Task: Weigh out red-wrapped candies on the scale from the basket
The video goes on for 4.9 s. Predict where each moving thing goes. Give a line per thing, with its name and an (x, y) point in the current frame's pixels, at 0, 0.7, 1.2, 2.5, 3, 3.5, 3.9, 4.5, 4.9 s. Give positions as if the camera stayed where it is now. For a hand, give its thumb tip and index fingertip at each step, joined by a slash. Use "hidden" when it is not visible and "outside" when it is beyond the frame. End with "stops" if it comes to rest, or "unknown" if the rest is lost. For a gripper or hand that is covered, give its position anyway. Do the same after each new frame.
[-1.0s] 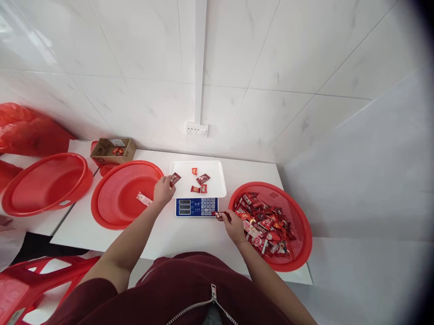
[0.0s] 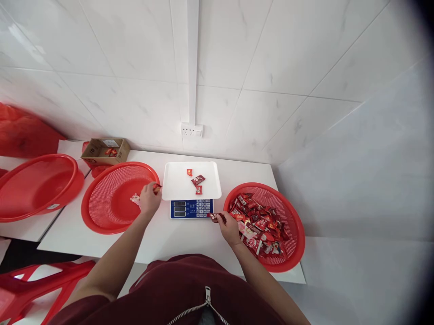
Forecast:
small red candy: (157, 189) (137, 216) stops
red and white wrapped candy: (199, 190) (198, 188) (128, 216) stops
dark red candy packet: (198, 180) (198, 180) (198, 180) (189, 192) (136, 190) stops
slim dark red candy: (214, 217) (213, 216) (213, 217) (117, 219) stops
small orange-red candy: (189, 172) (189, 172) (189, 172) (189, 172) (187, 175) (176, 177) (173, 199) (190, 214) (171, 206)
left hand: (159, 191)/(157, 184) (199, 194)/(201, 194) (168, 194)/(169, 192) (187, 189)/(187, 186) (140, 193)/(136, 188) (153, 194)/(153, 193) (179, 199)/(179, 198) (195, 216)/(191, 214) (173, 206)/(171, 205)
right hand: (217, 215)/(215, 217) (217, 215)/(215, 217) (217, 215)/(215, 217) (191, 186)/(189, 188) (188, 177)/(186, 173) (182, 176)/(178, 174) (176, 197)/(177, 196) (193, 212)/(193, 214) (192, 213)/(188, 210)

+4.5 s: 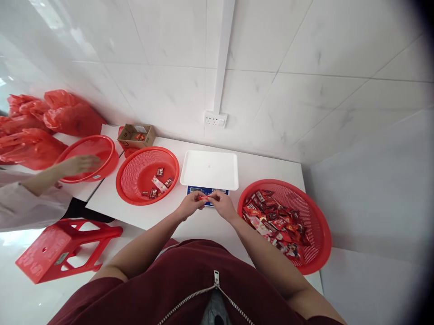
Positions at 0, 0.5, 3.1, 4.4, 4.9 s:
small orange-red candy: (205, 198) (189, 187) (168, 193) (181, 187) (181, 188)
left hand: (210, 201)/(206, 199) (190, 188)/(188, 187) (174, 189)/(170, 182) (187, 184)/(186, 180) (188, 185)/(186, 180)
right hand: (208, 197)/(208, 199) (206, 197)/(204, 195) (267, 207)/(273, 203) (227, 186)/(235, 182) unknown

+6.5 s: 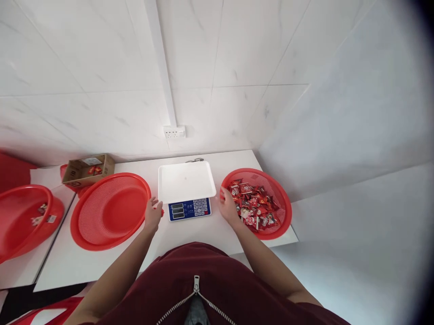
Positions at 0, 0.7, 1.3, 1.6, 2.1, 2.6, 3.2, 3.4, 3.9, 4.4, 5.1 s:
small orange-red candy: (162, 212) (184, 213) (199, 206) (196, 206) (189, 207) (179, 192) (183, 189) (187, 193) stops
small orange-red candy: hidden (242, 190) (200, 195) (196, 195) (189, 201) (179, 185) (177, 179) stops
dark maroon candy packet: hidden hidden (212, 201) (212, 197) (204, 189) (202, 183) stops
long pink candy packet: hidden hidden hidden hidden hidden hidden hidden hidden hidden (231, 194) (186, 182)
left hand: (165, 201)/(158, 196) (187, 203)/(187, 203) (203, 195)/(207, 195) (193, 191)/(200, 192) (188, 196)/(191, 196) (177, 182)/(180, 183) (182, 191)/(177, 186) (180, 197)/(179, 194) (182, 208)/(183, 206) (199, 205)/(201, 204) (190, 189)/(191, 192)
right hand: (221, 197)/(223, 186) (244, 193)/(244, 190) (213, 206)/(209, 193) (213, 205)/(212, 189) (204, 193)/(207, 183) (221, 206)/(220, 200) (223, 205)/(221, 199) (231, 208)/(230, 199) (244, 202)/(241, 196) (236, 196)/(236, 198) (212, 212)/(214, 213)

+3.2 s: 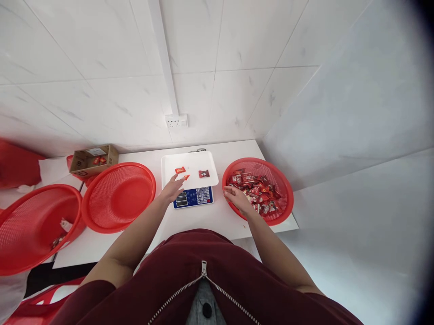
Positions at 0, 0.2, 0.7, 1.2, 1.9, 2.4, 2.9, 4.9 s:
long pink candy packet: hidden hidden hidden (233, 183) (189, 171) stops
red and pink candy packet: hidden hidden hidden hidden (217, 191) (208, 201) (204, 191) (196, 173)
left hand: (185, 180)/(180, 175) (184, 186)/(182, 183) (185, 196)/(186, 193) (202, 192)/(203, 191) (192, 177)/(194, 180) (206, 195)/(205, 196) (201, 187)/(198, 186) (191, 196)/(190, 194)
right hand: (226, 192)/(223, 187) (234, 196)/(232, 188) (246, 191)/(244, 185) (239, 184)/(238, 186) (215, 199)/(216, 201) (206, 200)/(208, 206) (204, 191)/(207, 197) (263, 180)/(260, 179)

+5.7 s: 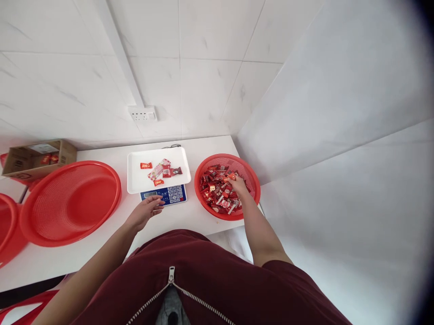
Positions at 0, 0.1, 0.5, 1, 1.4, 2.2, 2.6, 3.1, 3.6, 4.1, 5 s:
small orange-red candy: (159, 182) (159, 182) (159, 182) (159, 182) (159, 182) (159, 182) (159, 182) (157, 183) (158, 181) (164, 182) (142, 190)
small orange-red candy: (146, 165) (146, 165) (146, 165) (146, 165) (146, 165) (146, 165) (146, 165) (148, 166) (141, 172) (120, 180) (64, 193)
small orange-red candy: (229, 179) (227, 179) (182, 193) (141, 177) (136, 181) (148, 179) (142, 174) (139, 175) (134, 177) (112, 187) (76, 200)
small orange-red candy: (233, 176) (232, 177) (188, 187) (165, 178) (155, 178) stops
left hand: (162, 198)/(161, 198) (168, 198)/(166, 198) (185, 193)/(183, 192) (142, 178)/(139, 176) (136, 192)/(136, 189) (151, 183)/(151, 179) (147, 175)/(147, 172) (145, 170)/(146, 167) (144, 175)/(142, 173) (114, 178)/(117, 177) (140, 186)/(141, 185)
right hand: (227, 178)/(226, 178) (226, 177)/(225, 177) (181, 194)/(182, 193) (164, 182)/(165, 173) (181, 189)/(181, 183) (155, 180)/(154, 175) (156, 179)/(155, 181) (159, 186)/(156, 183) (160, 187)/(157, 181) (162, 184)/(162, 181) (173, 178)/(171, 170)

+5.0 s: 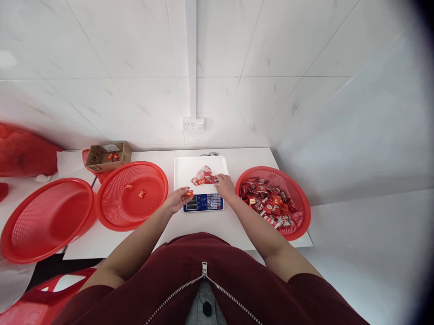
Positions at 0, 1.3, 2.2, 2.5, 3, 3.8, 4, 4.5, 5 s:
small orange-red candy: (190, 192) (154, 191) (159, 189) (160, 188) (160, 188) (160, 188) (160, 188) (160, 188) hidden
dark maroon candy packet: (217, 179) hidden (148, 185) (148, 185) (148, 185) (148, 185) (148, 185) (148, 185) hidden
long pink candy packet: (201, 174) (201, 174) (201, 174) (197, 178) (194, 178) (136, 191) (136, 191) (136, 191) hidden
red and pink candy packet: (208, 178) (208, 178) (161, 189) (143, 196) (146, 194) (146, 194) (146, 194) (146, 194) hidden
small orange-red candy: (200, 181) (200, 181) (200, 181) (200, 183) (198, 185) (180, 188) (175, 189) (162, 191) hidden
left hand: (189, 189)/(189, 188) (150, 187)/(156, 186) (164, 186)/(163, 185) (145, 194)/(143, 191) (188, 187)/(188, 185) (150, 188)/(156, 184) (169, 183)/(174, 181) (191, 194)/(194, 192) (228, 195)/(229, 194)
right hand: (216, 184)/(213, 176) (210, 179)/(210, 175) (199, 190)/(195, 175) (201, 186)/(196, 175) (194, 185)/(196, 186) (264, 200)/(269, 192) (278, 202)/(284, 200) (273, 200)/(277, 196) (282, 190)/(282, 190)

